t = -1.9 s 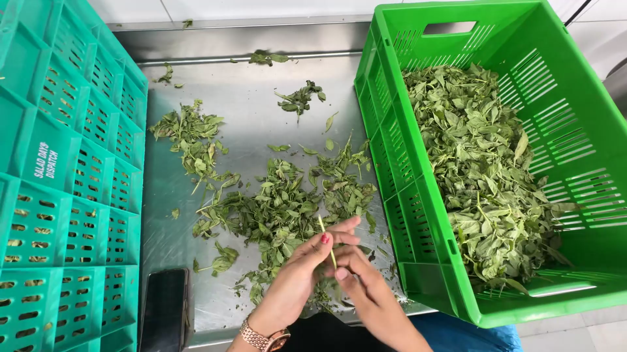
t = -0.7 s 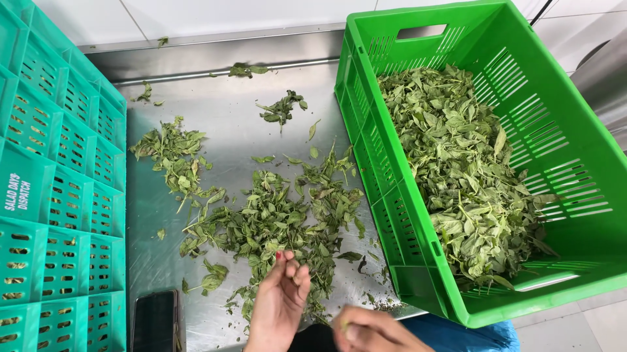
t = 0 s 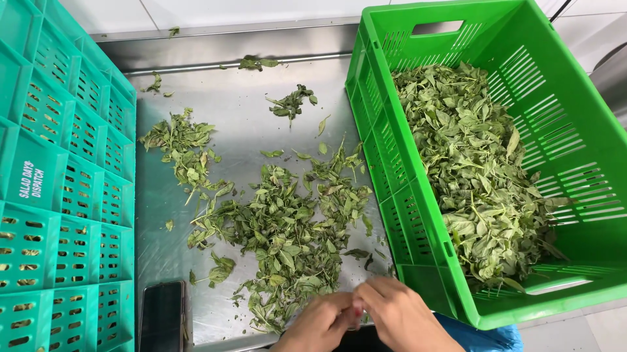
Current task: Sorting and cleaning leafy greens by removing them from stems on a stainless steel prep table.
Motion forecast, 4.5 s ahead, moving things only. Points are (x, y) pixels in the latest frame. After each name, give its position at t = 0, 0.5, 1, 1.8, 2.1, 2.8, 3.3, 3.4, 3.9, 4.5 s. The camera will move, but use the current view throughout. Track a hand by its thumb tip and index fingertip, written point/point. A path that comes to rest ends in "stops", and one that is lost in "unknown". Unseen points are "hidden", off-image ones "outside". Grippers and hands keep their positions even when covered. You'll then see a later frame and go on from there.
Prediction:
long leafy basil sprig: hidden hidden hidden hidden hidden (337, 161) (363, 195) (370, 215) (360, 265) (332, 274)
left hand: (352, 312)/(356, 306) (313, 203)/(317, 197) (322, 187)/(326, 181) (319, 207)/(325, 202) (304, 180)/(316, 168) (321, 168)/(323, 161) (343, 225)/(346, 224) (346, 250)/(348, 248) (316, 292)/(325, 274) (294, 285)/(298, 261)
right hand: (369, 307)/(366, 300) (431, 350)/(426, 335) (388, 336)/(390, 320) (417, 349)/(421, 331) (395, 348)/(401, 336) (372, 327)/(376, 314) (388, 245)/(371, 240) (419, 229)/(387, 219) (386, 232)/(364, 233) (367, 254)/(359, 263)

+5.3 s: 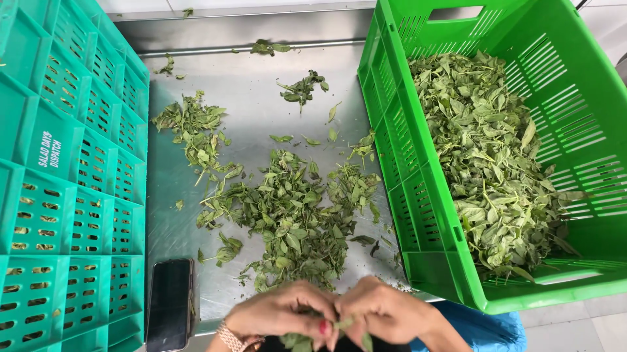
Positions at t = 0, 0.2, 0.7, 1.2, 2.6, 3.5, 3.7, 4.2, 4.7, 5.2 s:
long leafy basil sprig: (328, 330) (322, 324) (324, 266) (306, 302) (293, 280) (304, 273) (306, 268) (261, 239) (319, 257) (313, 261)
left hand: (326, 326)/(327, 332) (315, 319)/(317, 330) (321, 256)/(322, 254) (319, 266)/(313, 270) (286, 241)/(298, 239) (309, 251)/(316, 232) (306, 251)/(313, 241) (263, 228)/(273, 221) (320, 259)/(332, 249) (308, 255)/(309, 256)
right hand: (362, 322)/(365, 325) (380, 316)/(389, 336) (331, 266)/(333, 257) (336, 302)/(329, 292) (335, 245)/(327, 257) (314, 266)/(316, 279) (313, 268)/(317, 278) (421, 280)/(421, 278) (347, 284)/(345, 266) (318, 281)/(324, 276)

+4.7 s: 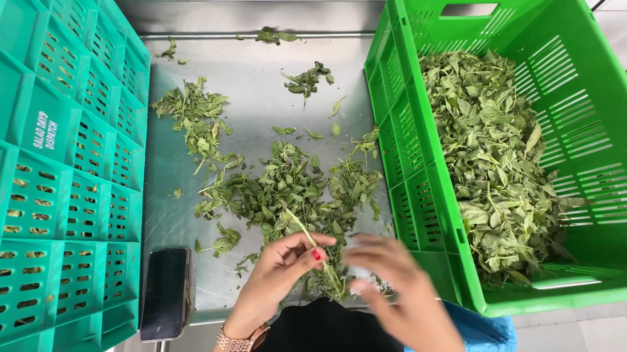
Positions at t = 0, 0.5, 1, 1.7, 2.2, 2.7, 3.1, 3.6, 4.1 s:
long leafy basil sprig: (318, 252) (312, 256) (311, 265) (315, 260) (315, 259) (311, 258) (297, 248) (273, 237) (290, 240)
left hand: (320, 254)/(332, 244) (308, 249)/(308, 250) (308, 257)/(321, 254) (304, 233)/(326, 228) (309, 234)/(326, 226) (304, 232)/(322, 227) (282, 228)/(293, 227) (267, 233)/(277, 227) (289, 240)/(298, 235)
right hand: (347, 280)/(345, 262) (316, 276)/(322, 271) (325, 263)/(330, 275) (486, 219)/(508, 204) (350, 313)/(348, 262) (336, 284)/(340, 276) (347, 309)/(350, 307) (367, 292)/(364, 269) (316, 281)/(313, 287)

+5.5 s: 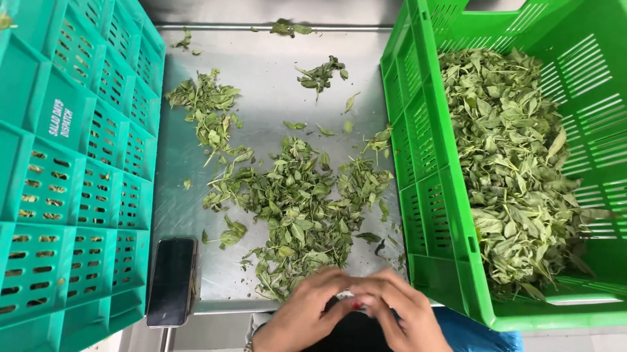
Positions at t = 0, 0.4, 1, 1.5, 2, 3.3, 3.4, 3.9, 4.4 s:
pale-stemmed basil sprig: hidden (244, 191) (255, 180) (327, 237) (292, 247) (310, 243) (320, 246) (319, 309) (297, 273)
left hand: (350, 296)/(355, 280) (262, 242)/(265, 225) (245, 191)/(244, 182) (317, 266)/(312, 259) (279, 238)/(288, 224) (300, 255)/(299, 246) (304, 263)/(308, 252) (317, 281)/(320, 288) (297, 255)/(307, 251)
right hand: (365, 299)/(358, 288) (424, 333)/(415, 317) (395, 303)/(389, 289) (325, 260)/(328, 241) (331, 274)/(323, 255) (325, 252)/(319, 220) (312, 252)/(309, 220) (325, 278)/(329, 277) (496, 243)/(527, 217)

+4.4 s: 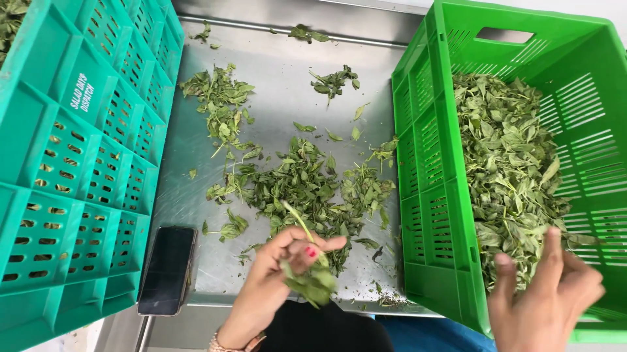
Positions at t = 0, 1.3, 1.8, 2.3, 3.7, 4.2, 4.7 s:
pale-stemmed basil sprig: (312, 266) (327, 272) (276, 229) hidden hidden hidden hidden
small basil leaf cluster: hidden hidden hidden hidden hidden (334, 233) (336, 254)
left hand: (312, 249)/(321, 247) (320, 262)/(327, 264) (272, 233)/(279, 230) (304, 263)/(309, 258) (274, 238)/(275, 218) (288, 235)/(294, 219) (320, 270)/(324, 261)
right hand: (503, 260)/(535, 238) (340, 282)/(323, 274) (352, 301)/(345, 310) (432, 292)/(439, 262) (342, 272)/(337, 262) (344, 242)/(345, 236) (351, 248)/(337, 236)

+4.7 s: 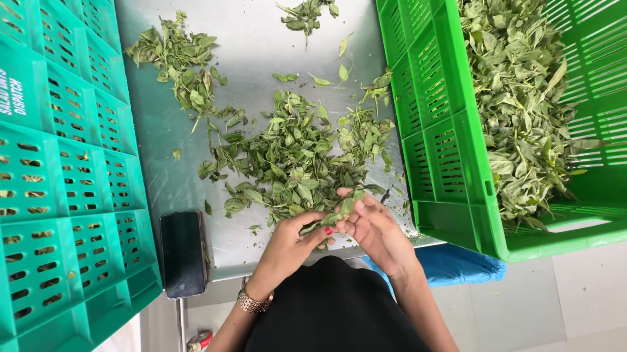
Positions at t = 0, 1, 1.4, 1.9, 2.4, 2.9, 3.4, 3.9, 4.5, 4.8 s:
small basil leaf cluster: (341, 210) (348, 211) (344, 223) (339, 242) (355, 233) hidden hidden hidden hidden hidden
broad-leaved basil sprig: hidden hidden hidden hidden hidden hidden (304, 156) (339, 200) (323, 208) (315, 216)
left hand: (327, 230)/(330, 219) (320, 245)/(326, 236) (340, 253)/(336, 223) (328, 261)/(322, 259) (323, 260)/(316, 257) (271, 171)/(266, 155) (294, 156)/(295, 154) (296, 203)/(307, 193) (325, 219)/(321, 186) (318, 216)/(322, 204)
right hand: (357, 203)/(339, 192) (368, 205)/(356, 205) (365, 217)/(353, 215) (366, 232)/(362, 234) (380, 234)/(385, 232) (575, 193)/(591, 181) (557, 188)/(555, 193) (434, 213)/(429, 205) (344, 214)/(347, 205) (332, 228)/(337, 222)

